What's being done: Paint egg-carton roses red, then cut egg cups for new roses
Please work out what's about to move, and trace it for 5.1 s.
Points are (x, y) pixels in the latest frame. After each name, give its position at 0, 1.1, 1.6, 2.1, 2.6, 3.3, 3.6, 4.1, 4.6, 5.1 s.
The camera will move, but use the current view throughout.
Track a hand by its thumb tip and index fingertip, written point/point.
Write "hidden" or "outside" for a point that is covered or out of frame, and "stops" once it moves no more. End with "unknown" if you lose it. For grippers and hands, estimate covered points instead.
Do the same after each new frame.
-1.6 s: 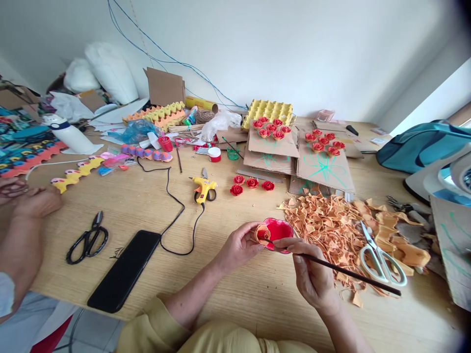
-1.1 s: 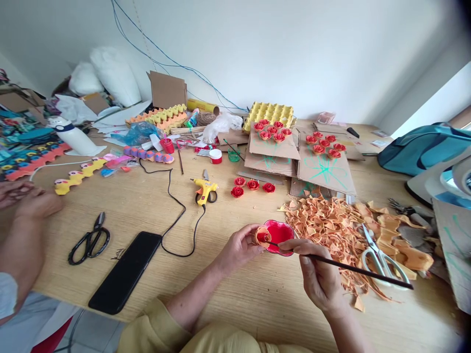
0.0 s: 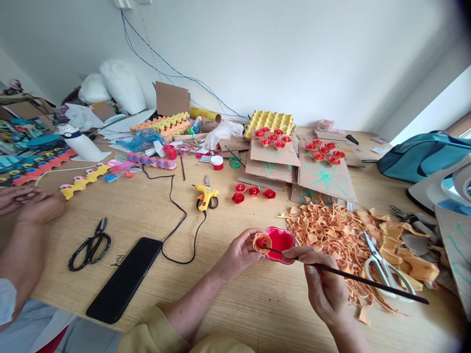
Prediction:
orange egg-carton rose with red center: (262, 243) (258, 238) (257, 239) (257, 240) (258, 242) (257, 241) (260, 244) (258, 241) (256, 240) (253, 239)
long dark paintbrush: (344, 275) (316, 244) (306, 240) (351, 278) (337, 278) (343, 300) (328, 288) (339, 301) (348, 289) (319, 249)
left hand: (268, 256)/(265, 236) (267, 249)/(258, 230) (265, 249)/(259, 230) (267, 252)/(257, 232) (267, 254)/(261, 235) (267, 253)/(262, 234) (268, 256)/(266, 237) (269, 253)/(264, 235) (266, 252)/(260, 234) (262, 249)/(257, 228)
right hand: (305, 266)/(298, 264) (298, 250)/(292, 249) (292, 249)/(290, 249) (310, 265)/(306, 261) (296, 265)/(292, 259) (297, 273)/(289, 269) (292, 270)/(283, 264) (296, 275)/(288, 271) (302, 268)/(296, 264) (295, 251)/(288, 246)

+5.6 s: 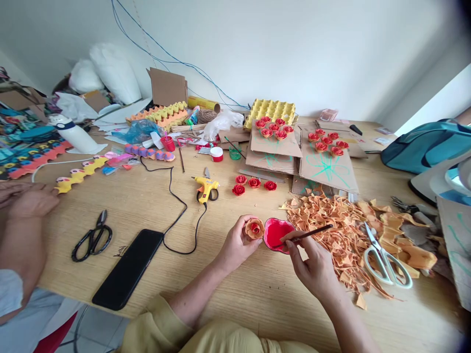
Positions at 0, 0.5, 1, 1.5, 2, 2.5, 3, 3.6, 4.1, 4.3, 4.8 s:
long dark paintbrush: (304, 235) (349, 281) (341, 282) (336, 290) (311, 294) (343, 254) (305, 241) (343, 289) (321, 292) (320, 291) (340, 290)
left hand: (264, 240)/(258, 222) (263, 242)/(263, 225) (264, 243)/(265, 228) (266, 245)/(265, 229) (265, 243)/(262, 224) (263, 237)/(253, 218) (264, 238)/(256, 219) (263, 242)/(261, 223) (265, 244)/(264, 226) (264, 242)/(262, 225) (264, 242)/(259, 222)
right hand: (289, 244)/(285, 242) (302, 260)/(296, 255) (297, 261)/(290, 257) (292, 264)/(287, 258) (290, 273)/(280, 269) (307, 245)/(302, 239) (289, 246)/(283, 246) (296, 264)/(289, 258) (291, 271)/(281, 267) (295, 276)/(286, 270) (300, 270)/(296, 266)

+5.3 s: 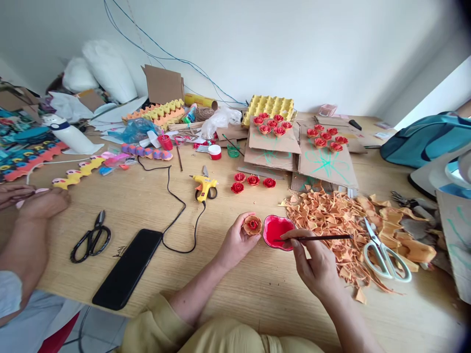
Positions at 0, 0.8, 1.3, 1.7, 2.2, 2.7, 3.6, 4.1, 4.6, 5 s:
orange egg-carton rose with red center: (252, 225) (254, 227) (257, 230) (256, 230) (259, 232) (256, 230) (255, 229) (254, 227) (254, 227) (259, 233)
long dark paintbrush: (312, 237) (365, 280) (324, 273) (337, 286) (332, 285) (335, 284) (331, 283) (311, 237) (349, 251) (343, 283)
left hand: (264, 236)/(256, 217) (265, 238)/(258, 219) (268, 242)/(261, 222) (267, 241)/(261, 222) (267, 243)/(264, 225) (267, 239)/(261, 223) (264, 239)/(260, 221) (263, 237)/(258, 217) (264, 238)/(257, 220) (262, 242)/(265, 223)
right hand: (294, 242)/(284, 238) (308, 256)/(302, 253) (289, 256)/(281, 250) (293, 261)/(286, 256) (293, 262)/(286, 255) (296, 260)/(287, 254) (293, 261)/(284, 257) (296, 239)/(287, 240) (310, 246)/(302, 241) (302, 258)/(289, 253)

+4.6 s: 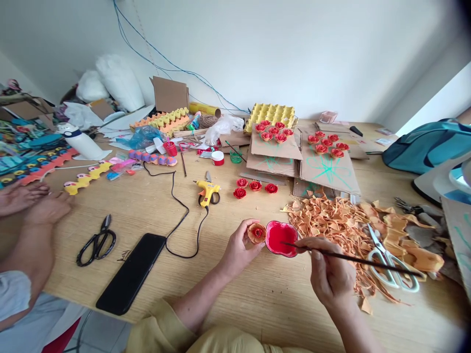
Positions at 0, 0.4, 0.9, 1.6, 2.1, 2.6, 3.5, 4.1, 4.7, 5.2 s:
orange egg-carton rose with red center: (256, 232) (261, 239) (264, 242) (264, 242) (263, 240) (263, 240) (264, 240) (262, 240) (258, 234) (258, 234)
long dark paintbrush: (352, 258) (345, 290) (328, 278) (337, 281) (332, 283) (341, 283) (348, 279) (341, 267) (317, 241) (323, 237)
left hand: (266, 244)/(260, 225) (264, 248)/(267, 229) (264, 252)/(270, 233) (265, 251)/(271, 233) (265, 251)/(269, 232) (267, 251)/(268, 233) (268, 252)/(269, 233) (267, 251)/(267, 232) (267, 245)/(261, 227) (269, 245)/(262, 227)
right hand: (313, 252)/(304, 247) (305, 265)/(291, 259) (297, 262)/(284, 254) (303, 260)/(290, 256) (299, 263)/(287, 257) (303, 262)/(293, 257) (305, 260)/(297, 254) (304, 256)/(296, 251) (300, 244)/(294, 246) (303, 244)/(297, 247)

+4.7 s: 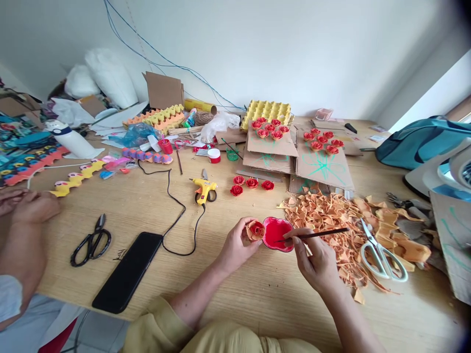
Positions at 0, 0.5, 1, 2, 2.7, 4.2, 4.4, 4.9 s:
long dark paintbrush: (312, 235) (318, 231) (337, 276) (325, 276) (325, 274) (340, 252) (341, 265) (341, 276)
right hand: (295, 239)/(289, 241) (298, 238)/(293, 242) (299, 256)/(289, 250) (295, 259)/(283, 254) (296, 258)/(285, 254) (304, 246)/(297, 242) (302, 250)/(295, 245) (301, 257)/(292, 252)

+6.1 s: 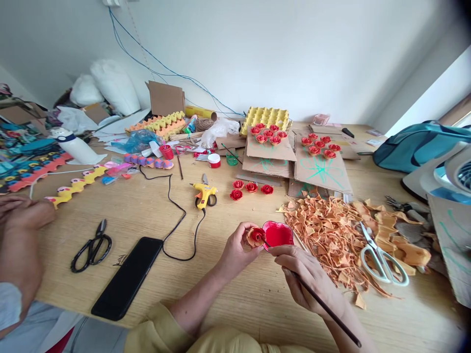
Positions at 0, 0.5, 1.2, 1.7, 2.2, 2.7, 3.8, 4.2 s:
long dark paintbrush: (310, 291) (314, 291) (321, 293) (321, 293) (318, 288) (340, 281) (305, 233) (304, 231)
right hand: (288, 268)/(275, 267) (289, 267)/(276, 265) (291, 266)/(279, 263) (290, 267)/(279, 264) (290, 268)/(279, 266) (300, 261)/(292, 257) (291, 240)/(288, 239) (291, 240)/(288, 241)

